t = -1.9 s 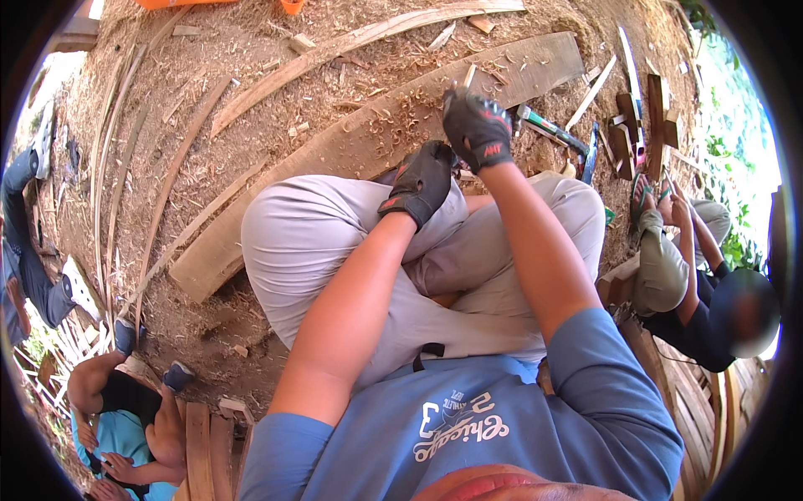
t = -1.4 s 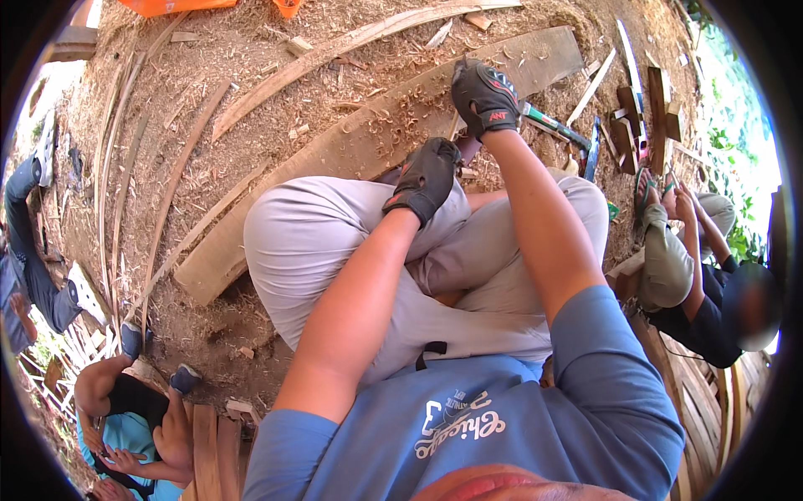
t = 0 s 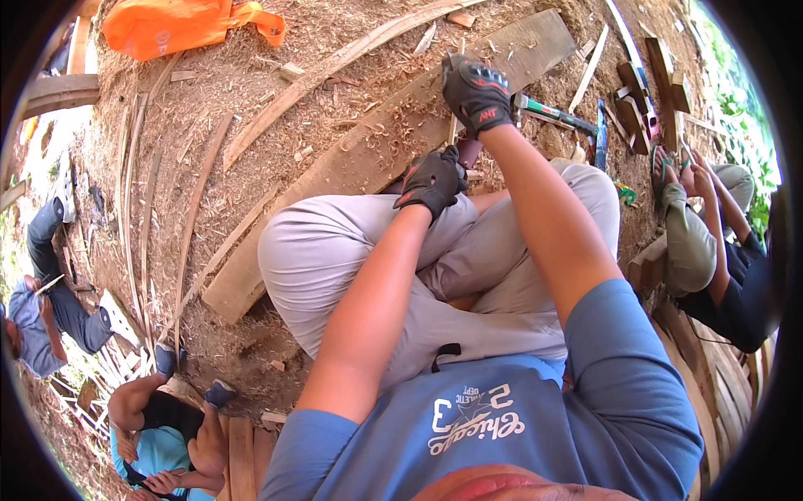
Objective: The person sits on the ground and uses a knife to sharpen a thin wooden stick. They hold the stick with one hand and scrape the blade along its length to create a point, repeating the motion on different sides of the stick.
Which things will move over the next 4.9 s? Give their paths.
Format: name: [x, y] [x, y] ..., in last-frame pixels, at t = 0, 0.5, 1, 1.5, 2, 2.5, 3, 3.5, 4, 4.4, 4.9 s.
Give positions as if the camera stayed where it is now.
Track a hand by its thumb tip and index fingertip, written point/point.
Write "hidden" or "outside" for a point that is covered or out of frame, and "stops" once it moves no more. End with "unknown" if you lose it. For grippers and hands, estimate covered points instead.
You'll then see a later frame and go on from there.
thin wooden stick: [453, 127] [452, 77] [460, 118] [452, 60] [451, 74] [455, 104] [451, 108] [448, 125] [461, 72] [457, 106] [453, 110]
small wooden hand plane with metal blade: [450, 64] [438, 101] [455, 52] [443, 81] [438, 97] [451, 58] [453, 76] [437, 105] [439, 111] [453, 59] [448, 63]
left hand: [456, 166]/[451, 172] [454, 178]/[445, 162] [461, 170]/[455, 166] [453, 157]/[450, 177] [454, 160]/[450, 179] [451, 153]/[443, 163] [446, 146]/[444, 167] [445, 146]/[442, 168] [447, 150]/[440, 170] stops
right hand: [443, 79]/[449, 82] [439, 97]/[445, 101] [453, 79]/[455, 74] [441, 89]/[444, 91] [441, 103]/[443, 105] [456, 87]/[452, 82] [465, 85]/[463, 81] [449, 97]/[452, 93] [453, 97]/[452, 94] [455, 88]/[458, 83] [457, 79]/[459, 77]

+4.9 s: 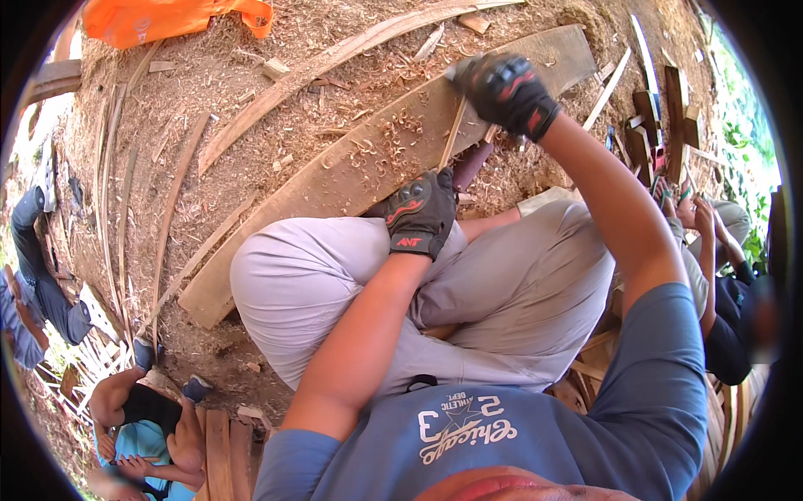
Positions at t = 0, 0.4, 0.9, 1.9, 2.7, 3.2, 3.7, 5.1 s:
thin wooden stick: [455, 125] [447, 145] [461, 122] [476, 84] [464, 121] [471, 89] stops
small wooden hand plane with metal blade: [457, 74] [440, 114] [466, 59] [445, 124] [472, 64] [442, 134] [447, 117] [441, 133]
right hand: [465, 93]/[467, 90] [459, 124]/[456, 113] [465, 85]/[468, 76] [455, 126]/[461, 127] [470, 89]/[476, 85] [453, 126]/[454, 114] [462, 111]/[462, 105] [453, 115]/[459, 108]

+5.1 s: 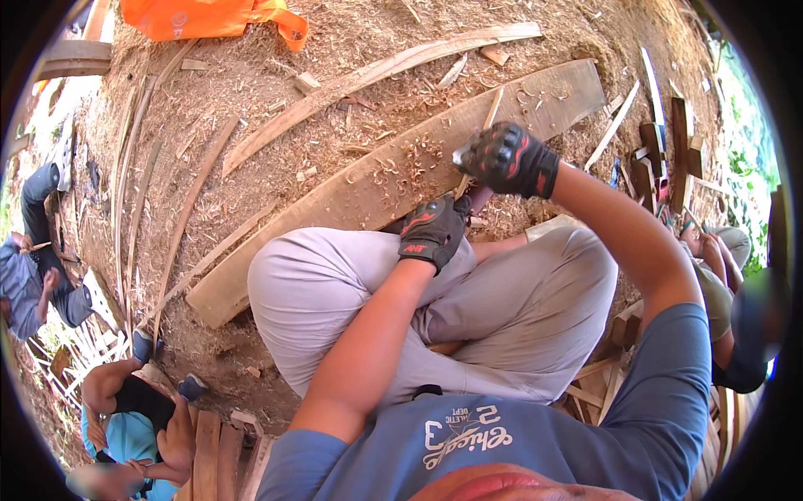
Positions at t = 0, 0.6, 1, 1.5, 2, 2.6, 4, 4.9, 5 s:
thin wooden stick: [492, 114] [486, 110] [466, 138] [439, 106] [442, 111] [451, 112] [457, 132] [455, 129] [480, 92]
small wooden hand plane with metal blade: [462, 158] [461, 149] [585, 78] [543, 65] [541, 67] [542, 66] [465, 92] [462, 84] [438, 119]
left hand: [463, 200]/[449, 210] [459, 197]/[446, 207] [457, 188]/[449, 215] [412, 151]/[413, 168] [412, 141]/[412, 167] [423, 143]/[416, 170] [438, 142]/[417, 117] [429, 118]/[417, 127] [427, 120]/[417, 128]
right hand: [474, 141]/[480, 135] [477, 137]/[474, 131] [608, 50]/[589, 64] [564, 36]/[547, 55] [552, 37]/[541, 59] [554, 35]/[542, 57] [472, 102]/[477, 103] [466, 104]/[469, 103] [457, 116]/[461, 115]

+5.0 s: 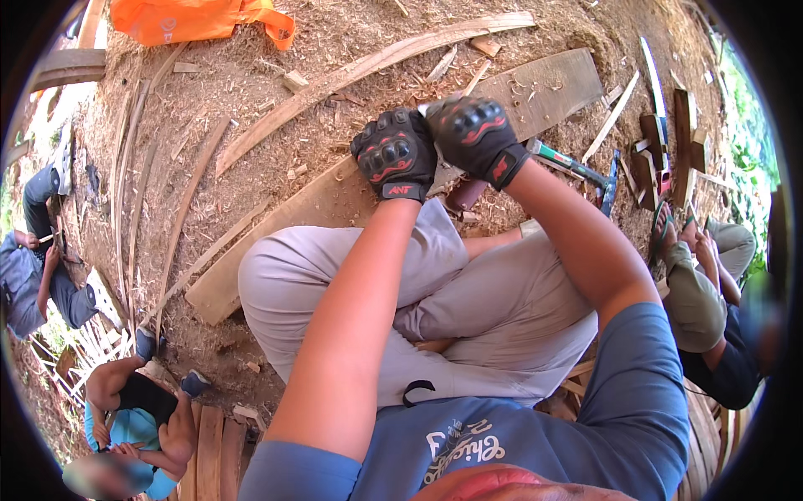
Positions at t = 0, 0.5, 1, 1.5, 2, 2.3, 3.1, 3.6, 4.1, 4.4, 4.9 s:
thin wooden stick: [472, 84] [449, 125] [439, 131] [453, 120] [444, 124] [474, 77] [449, 122] [456, 117] [476, 78] [475, 82] [452, 106]
small wooden hand plane with metal blade: [429, 113] [457, 76] [439, 87] [473, 57] [456, 75] [436, 94] [465, 72] [476, 67] [445, 94] [442, 100] [568, 60]
left hand: [418, 114]/[408, 122] [423, 117]/[412, 123] [424, 118]/[413, 124] [425, 118]/[415, 122] [417, 115]/[408, 121] [419, 117]/[409, 122] [420, 116]/[411, 123] [422, 117]/[413, 122] [422, 117]/[408, 120] [424, 128]/[411, 113] [437, 139]/[421, 117]
right hand: [449, 109]/[453, 108] [462, 91]/[466, 94] [457, 95]/[460, 95] [467, 78]/[473, 82] [461, 85]/[463, 90] [453, 96]/[455, 97] [464, 86]/[466, 90] [470, 82]/[472, 85] [454, 105]/[456, 102] [441, 116]/[447, 115] [571, 47]/[557, 59]

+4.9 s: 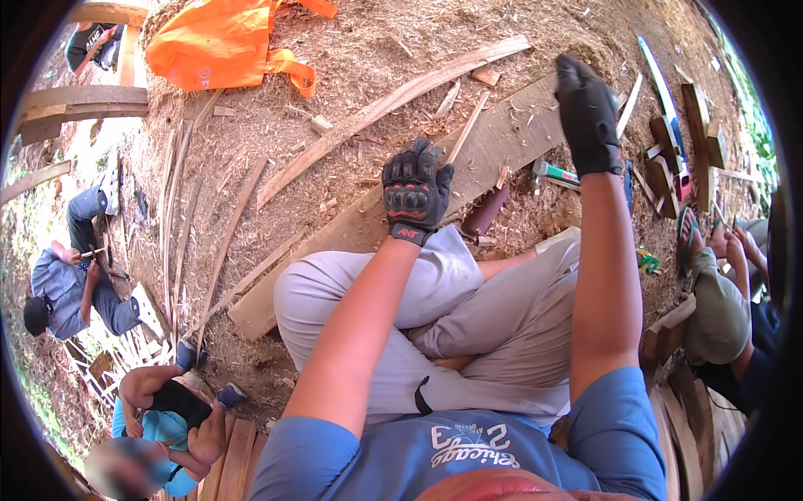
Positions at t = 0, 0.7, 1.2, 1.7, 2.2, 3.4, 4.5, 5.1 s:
thin wooden stick: [462, 138] [445, 110] [430, 73] [434, 94] [436, 110] [343, 135] [326, 129] [322, 136]
small wooden hand plane with metal blade: [560, 78] [532, 56] [516, 61] [488, 76] [503, 90] [448, 124] [424, 168] [438, 143]
left hand: [451, 169]/[435, 151] [431, 139]/[421, 138] [418, 122]/[418, 124] [428, 140]/[419, 129] [418, 144]/[416, 146] [332, 115]/[351, 110] [295, 127]/[318, 110] [300, 122]/[326, 114]
right hand: [559, 65]/[551, 79] [537, 39]/[522, 65] [523, 42]/[511, 72] [484, 59]/[488, 90] [499, 71]/[498, 97] [451, 118]/[441, 132] [430, 160]/[416, 164] [442, 123]/[438, 135]

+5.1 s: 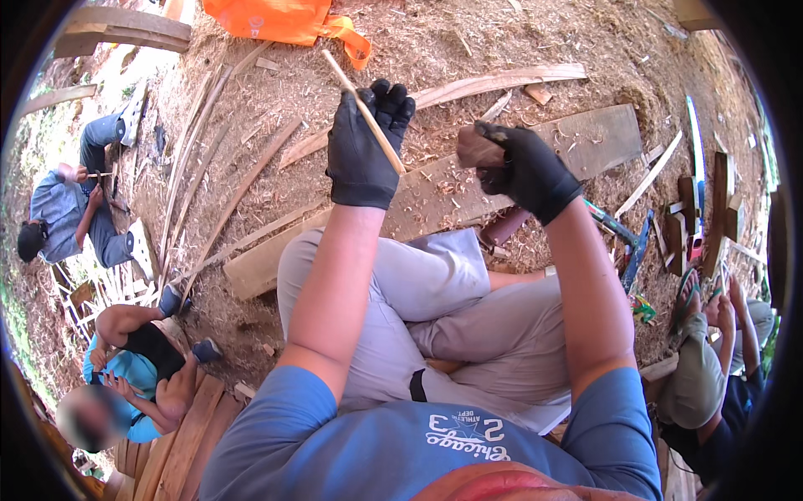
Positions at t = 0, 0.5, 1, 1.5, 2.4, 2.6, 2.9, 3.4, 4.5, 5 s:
thin wooden stick: [365, 111] [497, 143] [493, 164] [522, 146] [475, 138] [443, 114] [449, 111] [482, 124] [498, 140] [501, 172]
small wooden hand plane with metal blade: [479, 147] [553, 107] [557, 109] [586, 104] [576, 103] [573, 105] [568, 106] [568, 109] [554, 104] [516, 122]
left hand: [347, 93]/[374, 91] [495, 167]/[490, 176] [492, 170]/[498, 186] [505, 171]/[516, 178] [467, 136]/[492, 150] [433, 115]/[466, 119] [437, 120]/[471, 121] [474, 133]/[490, 132] [500, 167]/[489, 168] [487, 193]/[487, 215]
right hand: [488, 128]/[481, 139] [563, 91]/[554, 104] [560, 93]/[554, 110] [599, 95]/[589, 97] [591, 92]/[583, 98] [589, 94]/[576, 96] [583, 99]/[569, 94] [581, 95]/[568, 94] [555, 91]/[549, 100] [511, 121]/[513, 122]

